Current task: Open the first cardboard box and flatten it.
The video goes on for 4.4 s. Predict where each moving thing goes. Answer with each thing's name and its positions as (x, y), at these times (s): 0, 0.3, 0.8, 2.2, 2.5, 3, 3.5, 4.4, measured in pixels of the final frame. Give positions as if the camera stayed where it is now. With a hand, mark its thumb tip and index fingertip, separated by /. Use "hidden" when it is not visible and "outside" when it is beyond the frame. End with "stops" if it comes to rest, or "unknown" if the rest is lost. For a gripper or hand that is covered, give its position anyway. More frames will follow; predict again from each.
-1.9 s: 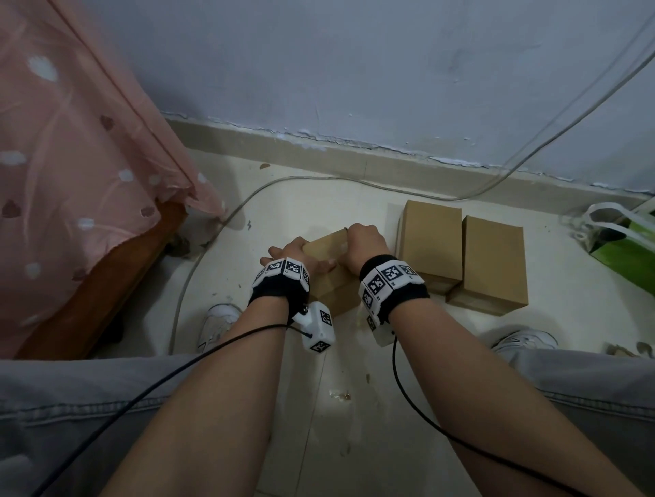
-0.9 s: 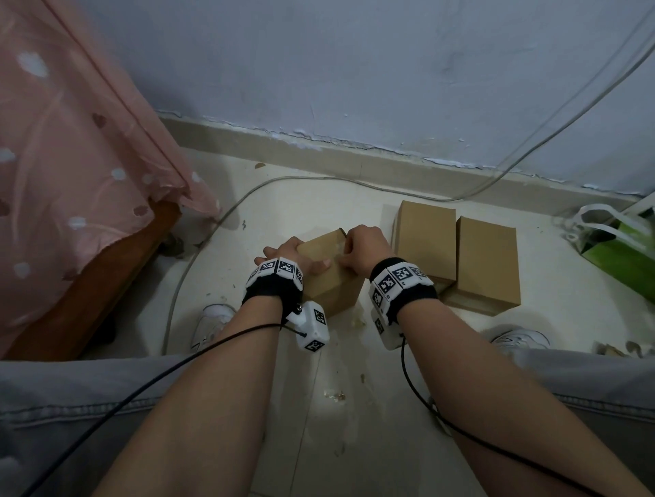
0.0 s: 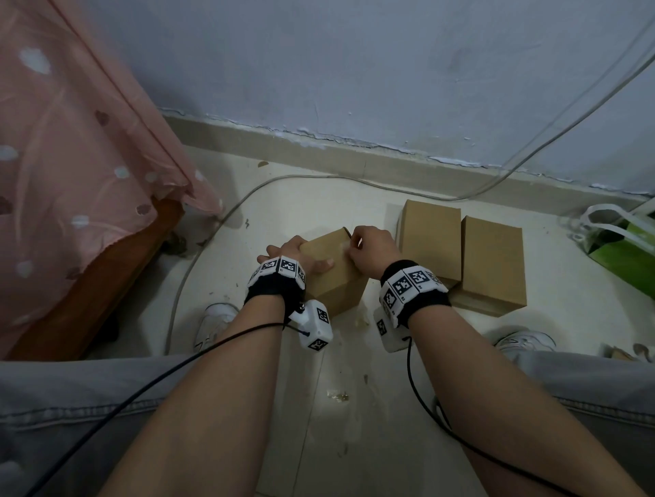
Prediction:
right hand: (354, 245)/(353, 249) (340, 252)/(351, 249) (343, 251)/(351, 248) (343, 247)/(348, 244) (349, 245)/(349, 244) (349, 247)/(349, 248) (357, 236)/(355, 240) (381, 238)/(377, 244)

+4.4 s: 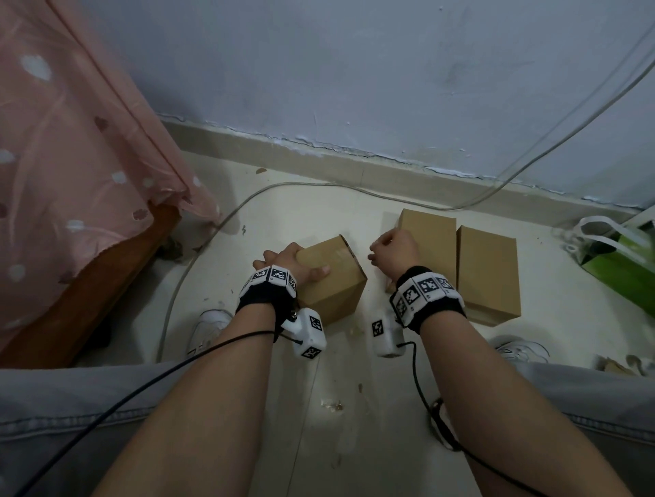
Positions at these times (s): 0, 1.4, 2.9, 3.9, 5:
right hand: (377, 247)/(372, 252) (363, 323)/(364, 324) (349, 268)/(346, 255) (343, 268)/(343, 264) (352, 260)/(351, 254)

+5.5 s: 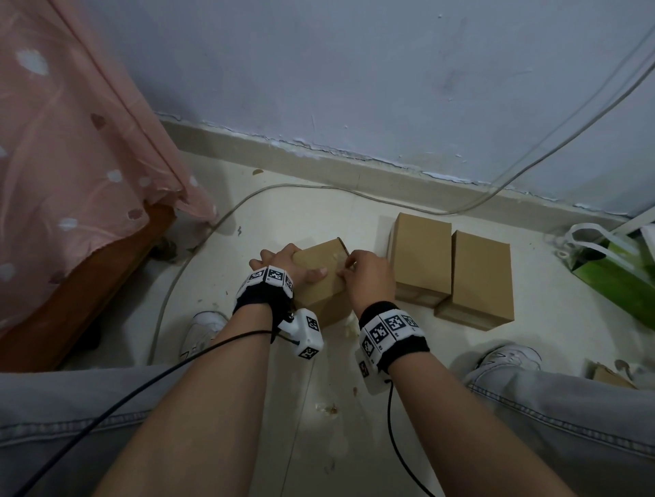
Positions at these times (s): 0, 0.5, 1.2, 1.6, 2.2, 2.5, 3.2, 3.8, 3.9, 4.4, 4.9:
small brown cardboard box: (323, 280) (322, 281) (323, 280) (323, 280) (323, 280) (324, 280) (324, 280) (325, 297) (326, 303) (332, 309) (327, 310)
left hand: (326, 270)/(299, 255) (325, 271)/(298, 254) (326, 271)/(298, 253) (327, 271)/(298, 254) (325, 270)/(298, 253) (327, 270)/(298, 253) (328, 274)/(299, 256) (314, 276)/(299, 264) (319, 284)/(305, 262) (324, 289)/(306, 264) (320, 291)/(300, 268)
right hand: (341, 269)/(344, 270) (350, 265)/(350, 255) (346, 269)/(343, 273) (354, 270)/(350, 269) (350, 269)/(350, 262) (349, 265)/(348, 267) (346, 259)/(354, 252) (344, 259)/(331, 252) (338, 260)/(322, 256) (329, 274)/(328, 259) (322, 273)/(322, 265)

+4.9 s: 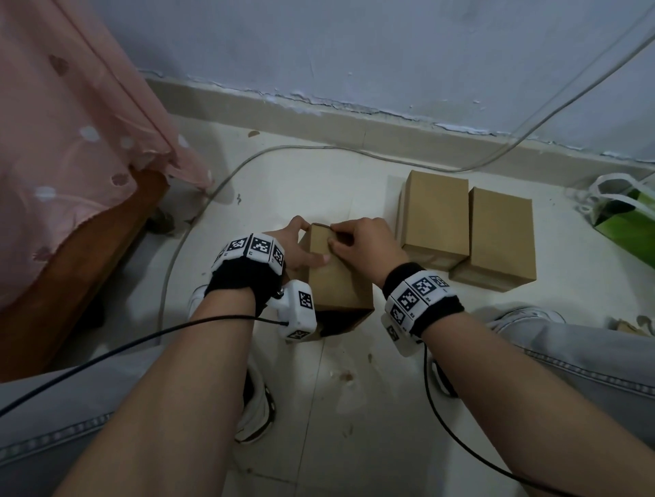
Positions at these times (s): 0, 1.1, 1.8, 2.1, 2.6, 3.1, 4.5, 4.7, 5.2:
small brown cardboard box: (340, 278) (339, 278) (341, 278) (331, 276) (346, 246) (332, 243) (329, 259) (332, 260) (342, 252)
left hand: (331, 258)/(308, 234) (332, 258)/(310, 233) (335, 261)/(317, 232) (316, 261)/(321, 227) (341, 261)/(340, 199) (309, 277)/(301, 208) (310, 301)/(294, 242) (308, 301)/(297, 242) (341, 278)/(327, 202)
right hand: (332, 238)/(331, 229) (333, 243)/(330, 233) (362, 217)/(358, 221) (364, 212)/(358, 215) (378, 202)/(368, 183) (407, 212)/(400, 192) (369, 237)/(376, 240) (384, 233)/(388, 235) (367, 210)/(354, 211)

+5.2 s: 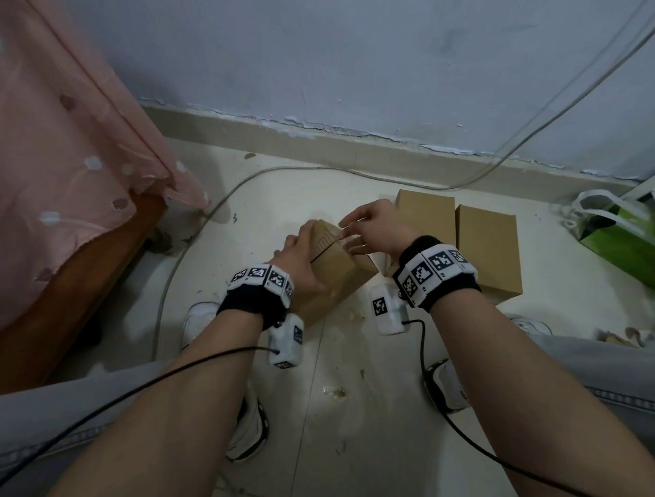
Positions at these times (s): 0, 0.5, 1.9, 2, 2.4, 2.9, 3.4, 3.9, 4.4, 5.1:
small brown cardboard box: (332, 270) (335, 273) (315, 264) (317, 265) (324, 263) (327, 263) (316, 272) (305, 270) (319, 268) (311, 259)
left hand: (331, 295)/(317, 221) (339, 282)/(326, 223) (314, 266)/(288, 216) (317, 266)/(291, 215) (323, 266)/(301, 215) (328, 270)/(304, 217) (321, 232)/(273, 207) (297, 266)/(263, 241) (295, 279)/(295, 267) (318, 289)/(294, 214)
right hand: (355, 229)/(343, 230) (355, 236)/(346, 238) (377, 280)/(375, 280) (370, 298)/(369, 299) (367, 304)/(365, 307) (361, 316)/(366, 316) (342, 226)/(350, 225) (361, 244)/(355, 250) (325, 272)/(345, 265) (344, 242)/(341, 250)

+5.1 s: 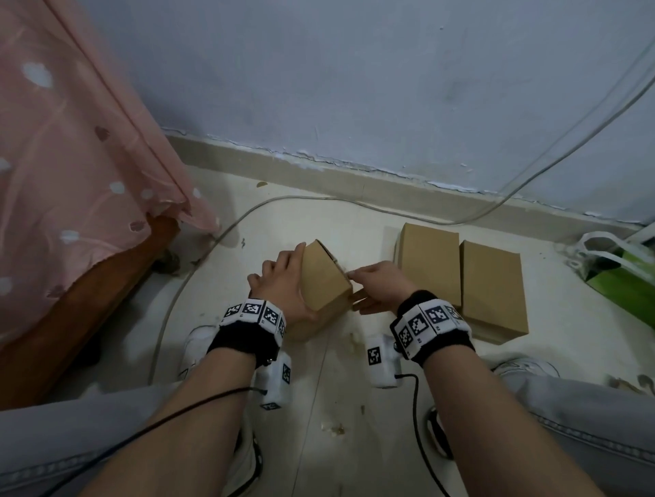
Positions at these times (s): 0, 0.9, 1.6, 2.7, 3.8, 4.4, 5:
left hand: (321, 318)/(302, 243) (322, 311)/(307, 248) (327, 311)/(312, 253) (333, 309)/(315, 253) (326, 314)/(314, 251) stops
right hand: (350, 272)/(345, 280) (327, 282)/(339, 285) (332, 279)/(340, 285) (333, 279)/(337, 278) (339, 279)/(341, 282) stops

